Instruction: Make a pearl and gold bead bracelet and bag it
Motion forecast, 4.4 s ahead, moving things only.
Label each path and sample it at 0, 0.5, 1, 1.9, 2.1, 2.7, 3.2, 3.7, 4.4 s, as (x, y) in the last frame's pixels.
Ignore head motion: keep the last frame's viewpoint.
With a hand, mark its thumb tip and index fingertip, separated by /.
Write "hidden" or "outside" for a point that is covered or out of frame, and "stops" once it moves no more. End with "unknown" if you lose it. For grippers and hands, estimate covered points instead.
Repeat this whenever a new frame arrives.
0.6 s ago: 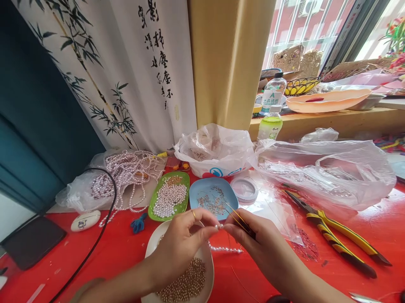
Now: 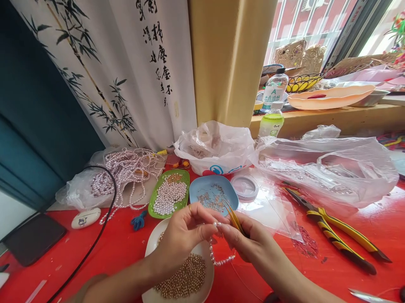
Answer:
pearl and gold bead bracelet: (213, 257) (206, 247) (206, 247) (204, 251) (205, 251) (207, 253) (210, 248) (219, 249) (218, 247)
yellow tweezers: (234, 220) (236, 209) (240, 222) (240, 227) (237, 230) (238, 244) (243, 224) (237, 229) (238, 228)
left hand: (219, 225)/(214, 226) (216, 220)/(213, 218) (217, 220)/(215, 216) (218, 225)/(218, 220) (219, 228)/(220, 224) (220, 248)/(227, 241) (219, 229)/(220, 225) (220, 233)/(225, 231) (221, 235)/(223, 234)
right hand: (219, 222)/(230, 238) (241, 211)/(235, 221) (232, 223)/(229, 229) (232, 227)/(228, 232) (232, 230)/(231, 238) (233, 247)/(237, 259) (231, 230)/(226, 232) (225, 234)/(235, 247) (224, 231)/(233, 245)

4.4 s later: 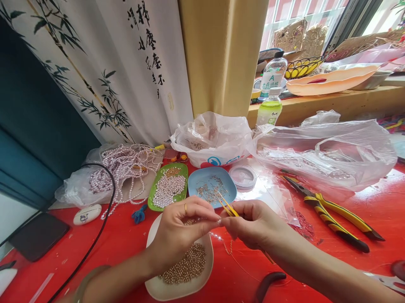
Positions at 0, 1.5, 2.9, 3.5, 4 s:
pearl and gold bead bracelet: (216, 235) (211, 234) (191, 216) (184, 214) (188, 203)
yellow tweezers: (234, 215) (243, 209) hidden (239, 212) (239, 212)
left hand: (219, 223)/(220, 222) (215, 216)/(214, 218) (195, 186)/(203, 179) (172, 177)/(171, 168) (170, 175)/(172, 159)
right hand: (222, 220)/(230, 232) (228, 210)/(244, 224) unknown

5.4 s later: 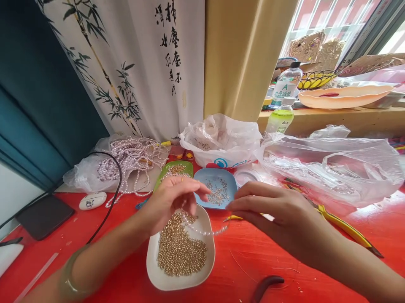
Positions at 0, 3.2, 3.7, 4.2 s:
pearl and gold bead bracelet: (201, 232) (158, 191) (163, 193) (175, 197)
left hand: (199, 186)/(210, 192) (144, 147)/(156, 150) (152, 150)/(163, 154) (182, 166)/(189, 172)

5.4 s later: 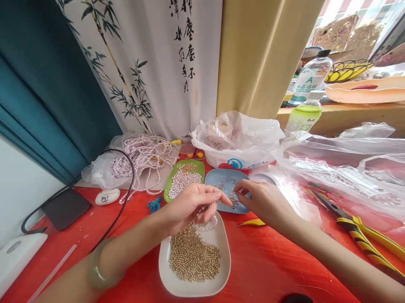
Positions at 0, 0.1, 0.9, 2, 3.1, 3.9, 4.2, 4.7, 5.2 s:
pearl and gold bead bracelet: (207, 223) (209, 225) (216, 231) (218, 240) (216, 232) (216, 230) (221, 239) (217, 248) (220, 250)
left hand: (222, 194)/(230, 205) (224, 196)/(232, 208) (215, 185)/(219, 192) (221, 198)/(222, 198) (221, 192)/(229, 201) (214, 189)/(228, 188) (211, 199)/(234, 212) (213, 206)/(224, 230) (216, 210)/(226, 237)
right hand: (242, 193)/(237, 195) (242, 192)/(237, 194) (240, 210)/(230, 208) (224, 213)/(228, 229) (227, 212)/(229, 228) (236, 208)/(237, 220) (227, 215)/(232, 231) (220, 226)/(227, 244) (219, 226)/(221, 241)

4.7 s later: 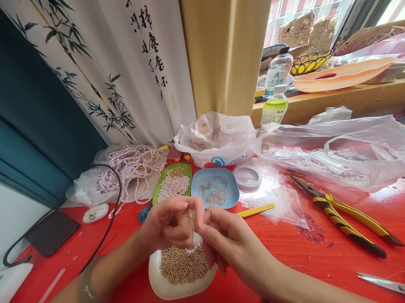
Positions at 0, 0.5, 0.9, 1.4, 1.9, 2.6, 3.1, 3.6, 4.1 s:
pearl and gold bead bracelet: (192, 242) (194, 244) (197, 231) (201, 218) (200, 245) (197, 251) (190, 247) (196, 263) (203, 206)
left hand: (186, 204)/(195, 225) (188, 208)/(197, 231) (195, 216)/(213, 231) (198, 196)/(209, 181) (207, 217)/(214, 206) (205, 218)/(206, 221) (193, 206)/(193, 210) (191, 204)/(191, 206) (199, 195)/(198, 203)
right hand: (196, 222)/(204, 238) (195, 222)/(199, 237) (196, 216)/(199, 232) (210, 205)/(214, 222) (202, 217)/(209, 231) (201, 224)/(203, 234) (200, 218)/(193, 222) (202, 214)/(199, 235) (213, 208)/(206, 204)

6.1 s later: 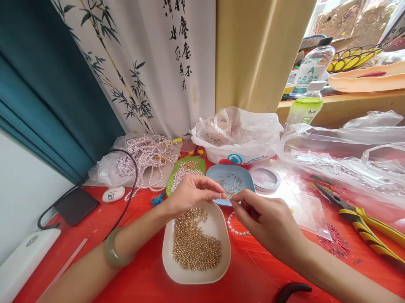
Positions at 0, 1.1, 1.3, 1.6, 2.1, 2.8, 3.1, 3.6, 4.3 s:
pearl and gold bead bracelet: (235, 226) (237, 228) (237, 228) (234, 238) (234, 237) (237, 219) (234, 216) (234, 230) (234, 242)
left hand: (224, 195)/(224, 192) (224, 198)/(225, 194) (225, 199)/(226, 194) (227, 199)/(225, 195) (228, 200)/(229, 200) (230, 202)/(231, 200) (235, 207)/(231, 207) (230, 226)/(231, 222) (227, 226)/(228, 219)
right hand: (237, 203)/(236, 211) (238, 204)/(237, 214) (235, 203)/(235, 214) (226, 201)/(228, 212) (225, 202)/(233, 203) (232, 199)/(229, 205) (242, 186)/(242, 197) (239, 190)/(246, 205) (248, 179)/(255, 194)

